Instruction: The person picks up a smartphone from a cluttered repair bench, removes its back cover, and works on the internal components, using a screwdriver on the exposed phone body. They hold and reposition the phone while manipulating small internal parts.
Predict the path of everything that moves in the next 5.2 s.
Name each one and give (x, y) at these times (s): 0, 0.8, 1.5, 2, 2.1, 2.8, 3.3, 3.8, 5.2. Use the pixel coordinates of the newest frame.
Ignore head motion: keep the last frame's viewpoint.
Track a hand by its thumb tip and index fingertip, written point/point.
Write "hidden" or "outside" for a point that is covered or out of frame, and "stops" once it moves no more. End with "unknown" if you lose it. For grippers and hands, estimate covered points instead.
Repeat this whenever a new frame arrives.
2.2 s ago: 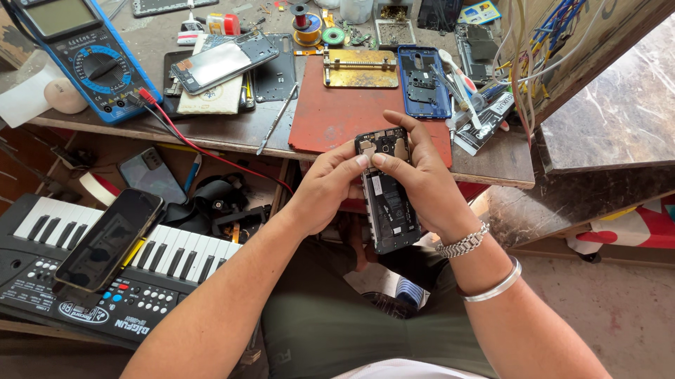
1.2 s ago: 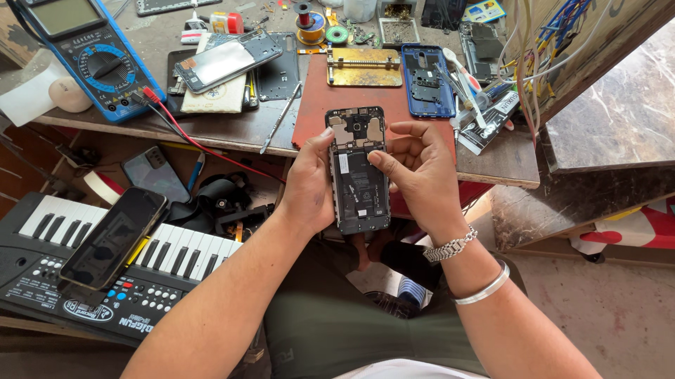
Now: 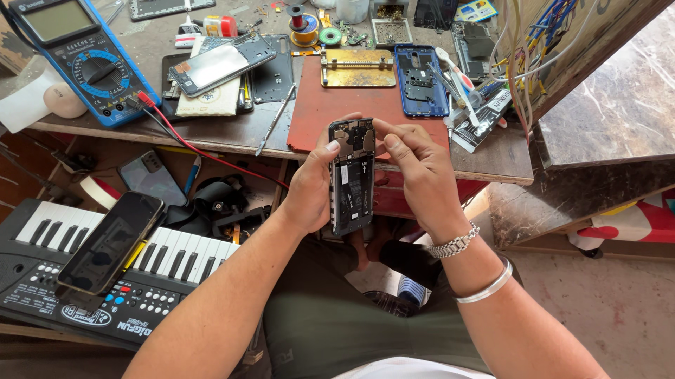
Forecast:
left hand: (335, 140)/(360, 115) (336, 143)/(361, 119) (345, 152)/(365, 125) (346, 154)/(363, 127) (345, 154)/(363, 127) (346, 153)/(364, 129) (345, 149)/(366, 127) (339, 148)/(362, 129) (340, 148)/(362, 131)
right hand: (388, 138)/(373, 124) (383, 143)/(382, 130) (373, 148)/(387, 134) (371, 150)/(386, 135) (374, 151)/(393, 131) (383, 139)/(385, 129) (388, 142)/(379, 123) (381, 163)/(376, 124) (383, 160)/(374, 124)

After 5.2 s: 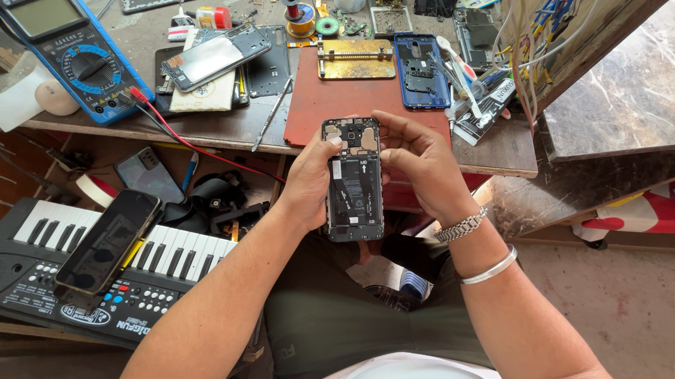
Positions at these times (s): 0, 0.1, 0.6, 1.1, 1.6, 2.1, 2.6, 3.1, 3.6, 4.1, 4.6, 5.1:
opened smartphone with exposed battery: (353, 179) (353, 180) (353, 180) (352, 180) (351, 178) (339, 166) (337, 163) (337, 162) (340, 167) stops
left hand: (338, 141)/(360, 124) (338, 141)/(360, 125) (337, 142)/(359, 120) (337, 141)/(359, 123) (334, 141)/(354, 116) (319, 133)/(336, 106) (314, 132)/(334, 113) (319, 131)/(332, 107) (324, 135)/(337, 105) stops
right hand: (382, 153)/(372, 117) (385, 154)/(375, 119) (382, 153)/(373, 118) (378, 154)/(372, 118) (378, 162)/(382, 107) (375, 187)/(384, 127) (378, 199)/(384, 147) (357, 204)/(360, 172) (336, 190)/(338, 143) (337, 192)/(333, 160) (343, 190)/(336, 163) (340, 187)/(349, 144)

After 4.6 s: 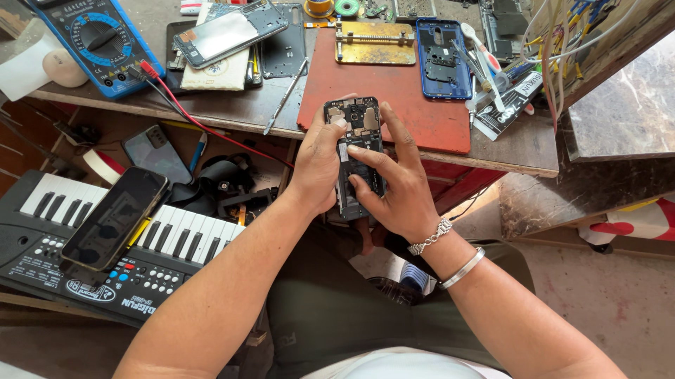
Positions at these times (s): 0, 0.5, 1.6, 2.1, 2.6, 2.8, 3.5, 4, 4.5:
right hand: (355, 179)/(350, 151) (353, 176)/(364, 132) (359, 173)/(358, 139) (358, 172)/(360, 150) (359, 172)/(358, 148) (359, 172)/(359, 141) (357, 168)/(376, 124) (361, 164)/(372, 142) (364, 167)/(367, 146)

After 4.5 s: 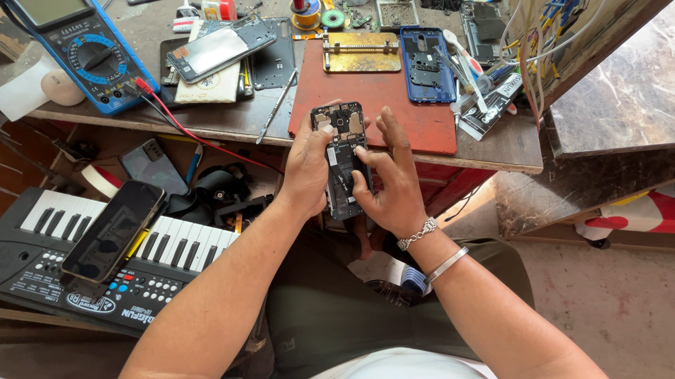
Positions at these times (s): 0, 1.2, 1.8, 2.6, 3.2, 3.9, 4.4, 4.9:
opened smartphone with exposed battery: (343, 160) (343, 161) (341, 159) (356, 110) (362, 115) stops
left hand: (329, 128)/(339, 102) (328, 130)/(340, 102) (326, 129)/(337, 101) (316, 121)/(318, 85) (316, 135)/(307, 126) (313, 130)/(310, 126) stops
right hand: (355, 171)/(356, 151) (359, 170)/(349, 145) (358, 171)/(360, 152) (373, 157)/(388, 101) (388, 152)/(399, 113) (423, 99)/(426, 60) (420, 99)/(415, 39) (423, 98)/(420, 39)

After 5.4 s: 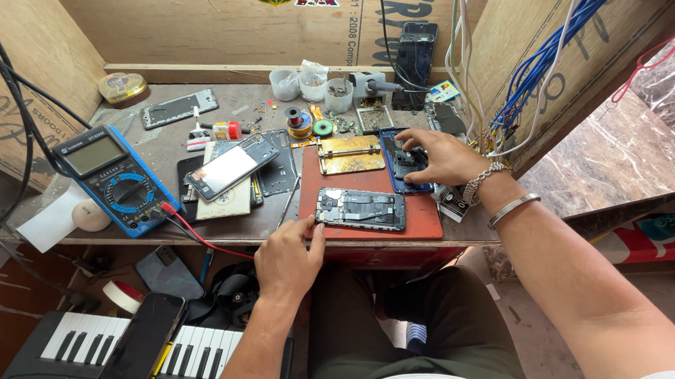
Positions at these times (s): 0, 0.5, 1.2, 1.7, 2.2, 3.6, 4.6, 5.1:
black plastic motherboard cover: (409, 162) (408, 159) (347, 197) (340, 205) (338, 207) stops
left hand: (318, 226)/(314, 223) (324, 229)/(317, 222) (319, 228)/(319, 219) (320, 228)/(319, 219) (320, 228)/(319, 220) (324, 230)/(321, 209) stops
right hand: (409, 182)/(400, 137) (404, 180)/(394, 131) (350, 216)/(340, 157) (339, 224)/(330, 168) (339, 226)/(331, 170) (341, 227)/(332, 181) (342, 227)/(338, 194) (342, 226)/(340, 196)

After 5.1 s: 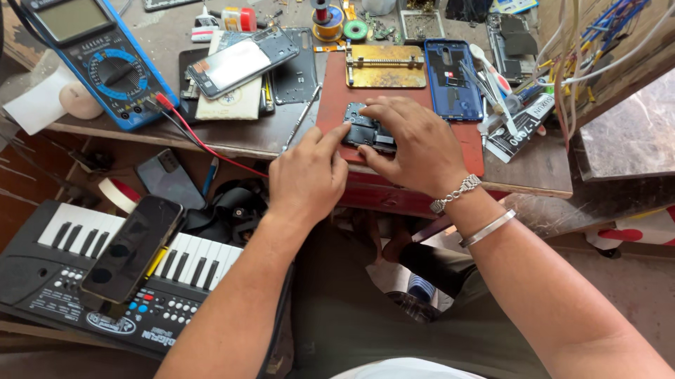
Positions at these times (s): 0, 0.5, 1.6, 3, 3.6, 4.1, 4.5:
left hand: (339, 154)/(346, 125) (338, 156)/(344, 124) (334, 154)/(343, 128) (338, 157)/(338, 125) (337, 156)/(337, 112) (336, 156)/(340, 127) (334, 146)/(337, 127)
right hand: (363, 149)/(366, 112) (365, 150)/(359, 136) (365, 149)/(357, 133) stops

